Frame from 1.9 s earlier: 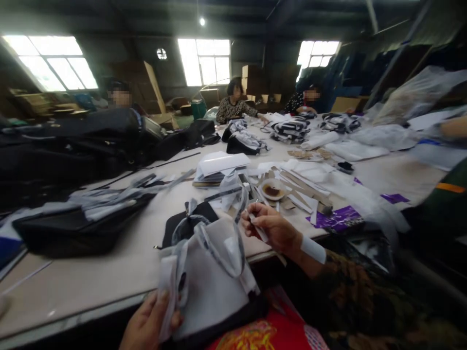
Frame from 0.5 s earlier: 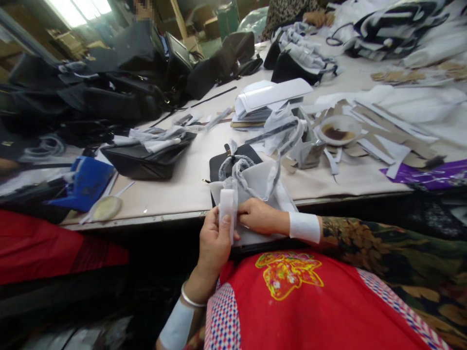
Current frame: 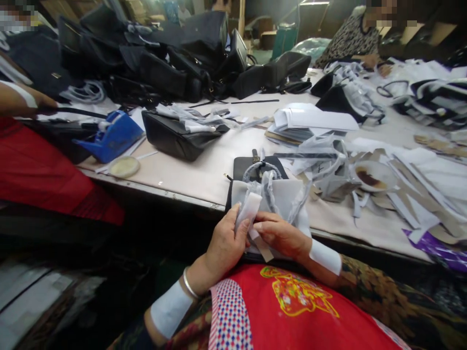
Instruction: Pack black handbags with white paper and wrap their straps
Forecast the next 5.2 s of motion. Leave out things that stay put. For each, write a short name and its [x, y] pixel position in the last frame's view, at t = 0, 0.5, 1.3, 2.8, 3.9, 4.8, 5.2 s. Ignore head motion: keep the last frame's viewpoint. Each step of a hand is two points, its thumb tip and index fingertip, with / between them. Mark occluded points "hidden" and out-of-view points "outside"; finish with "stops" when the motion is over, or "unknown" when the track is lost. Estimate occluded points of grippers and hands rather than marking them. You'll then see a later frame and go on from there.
black handbag covered in white paper: [266, 204] [260, 203] [264, 208] [264, 209] [263, 218] stops
coiled strap in white wrapping: [248, 209] [248, 210] [248, 214] [244, 214] [234, 211] stops
small white paper strip: [260, 245] [255, 248] [257, 250] [248, 226] [235, 223] stops
left hand: [249, 221]/[244, 204] [247, 227]/[243, 205] [252, 231]/[242, 217] [249, 226]/[245, 233] [243, 227]/[245, 222] [249, 225]/[248, 223] [249, 228]/[247, 228]
right hand: [254, 226]/[245, 225] [243, 216]/[245, 217] [246, 218]/[247, 223] [251, 223]/[257, 234] [238, 220]/[242, 226] [240, 221]/[244, 223] [238, 225]/[241, 223]

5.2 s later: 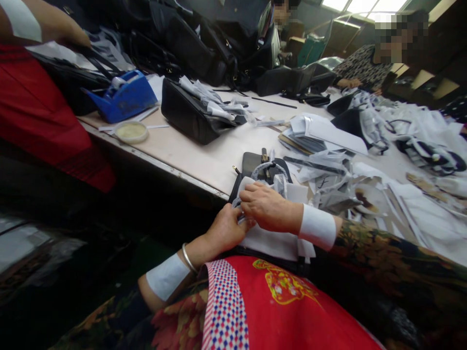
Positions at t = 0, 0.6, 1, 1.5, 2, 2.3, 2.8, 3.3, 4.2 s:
black handbag covered in white paper: [270, 212] [271, 205] [272, 205] [270, 217] [281, 206] [273, 205] [271, 203] stops
coiled strap in white wrapping: [242, 201] [244, 208] [247, 209] [247, 210] [258, 211] [247, 211] [245, 208] [247, 208] [244, 206]
small white paper strip: [242, 216] [243, 216] [246, 213] [247, 214] [257, 215] [246, 211] [244, 208] stops
left hand: [253, 221]/[250, 221] [252, 219]/[245, 229] [251, 216]/[250, 225] [251, 213]/[247, 215] [255, 214]/[250, 217] [249, 213]/[249, 216] [249, 209]/[250, 216] [246, 211]/[250, 214] [242, 204]/[248, 215]
right hand: [245, 215]/[248, 215] [252, 224]/[247, 218] [254, 221]/[250, 217] [398, 191]/[392, 189] [284, 226]/[274, 213] [253, 218]/[248, 208] [253, 221]/[247, 206] [247, 211]/[248, 215] [245, 209]/[244, 212]

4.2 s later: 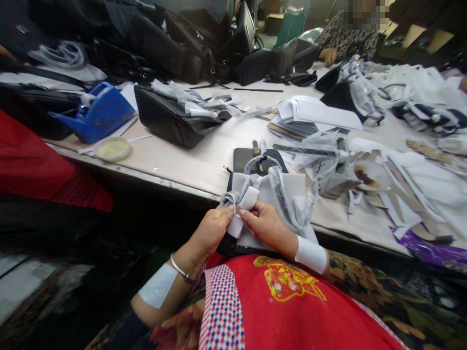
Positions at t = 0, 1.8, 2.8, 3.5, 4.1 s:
black handbag covered in white paper: [266, 197] [267, 211] [267, 201] stops
left hand: [236, 206]/[244, 216] [241, 208]/[237, 210] [237, 217]/[240, 216] [239, 218]/[242, 220] [242, 216]/[242, 216]

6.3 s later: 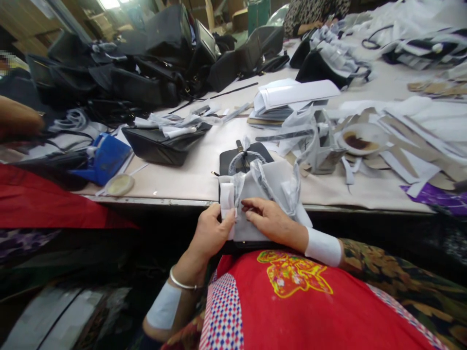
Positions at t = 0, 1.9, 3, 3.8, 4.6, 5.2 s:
black handbag covered in white paper: [255, 194] [267, 207] stops
coiled strap in white wrapping: [229, 199] hidden [235, 213] stops
long black strap in translucent sleeve: [283, 199] [253, 171] [200, 193] [250, 165] [313, 178] [322, 183]
left hand: [233, 212]/[233, 215] [226, 154]/[232, 151] [187, 171]/[195, 173] [236, 135]/[255, 143] [247, 153]/[243, 155] [255, 168]/[252, 171]
right hand: [247, 216]/[237, 209] [295, 183]/[294, 184] [295, 196]/[293, 197] [275, 221]/[280, 236] [362, 241]/[350, 250] [335, 239]/[332, 249]

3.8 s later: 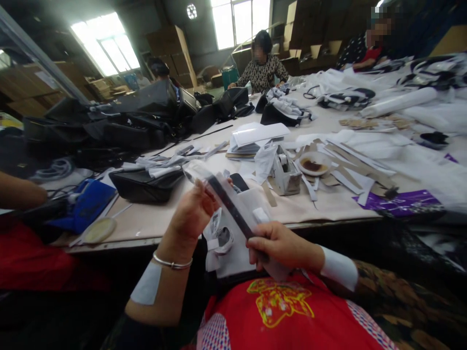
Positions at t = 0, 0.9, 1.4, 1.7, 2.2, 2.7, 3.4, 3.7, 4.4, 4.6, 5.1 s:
long black strap in translucent sleeve: [223, 197] [277, 201] [288, 204] [286, 209] [287, 208] [287, 213] [260, 182] [259, 185] [264, 187] [259, 191] [262, 205]
left hand: [205, 178]/[223, 180] [225, 185]/[223, 186] [234, 197]/[232, 200] [235, 202]/[232, 202] [234, 201]/[232, 201] [296, 205]/[298, 224] [266, 175]/[274, 179] [266, 180]/[275, 183] [266, 178]/[279, 181] [229, 142]/[234, 142] [208, 141]/[216, 138]
right hand: [246, 244]/[254, 259] [302, 249]/[299, 260] [304, 254]/[306, 266] [301, 255]/[303, 268] [303, 255]/[304, 265] [289, 227]/[288, 242] [285, 219]/[278, 225] [279, 211]/[277, 226] [275, 212]/[279, 225] [289, 229]/[292, 244] [328, 270]/[338, 288]

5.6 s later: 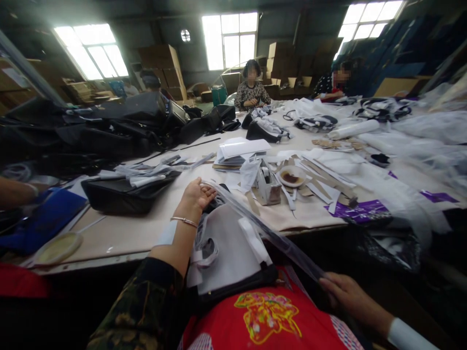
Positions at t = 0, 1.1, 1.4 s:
long black strap in translucent sleeve: [259, 226] [229, 202] [241, 210]
left hand: [200, 180]/[210, 180] [243, 217]/[246, 215] [247, 230]/[252, 235]
right hand: [319, 278]/[329, 295] [264, 218]/[259, 223] [247, 224]/[253, 235]

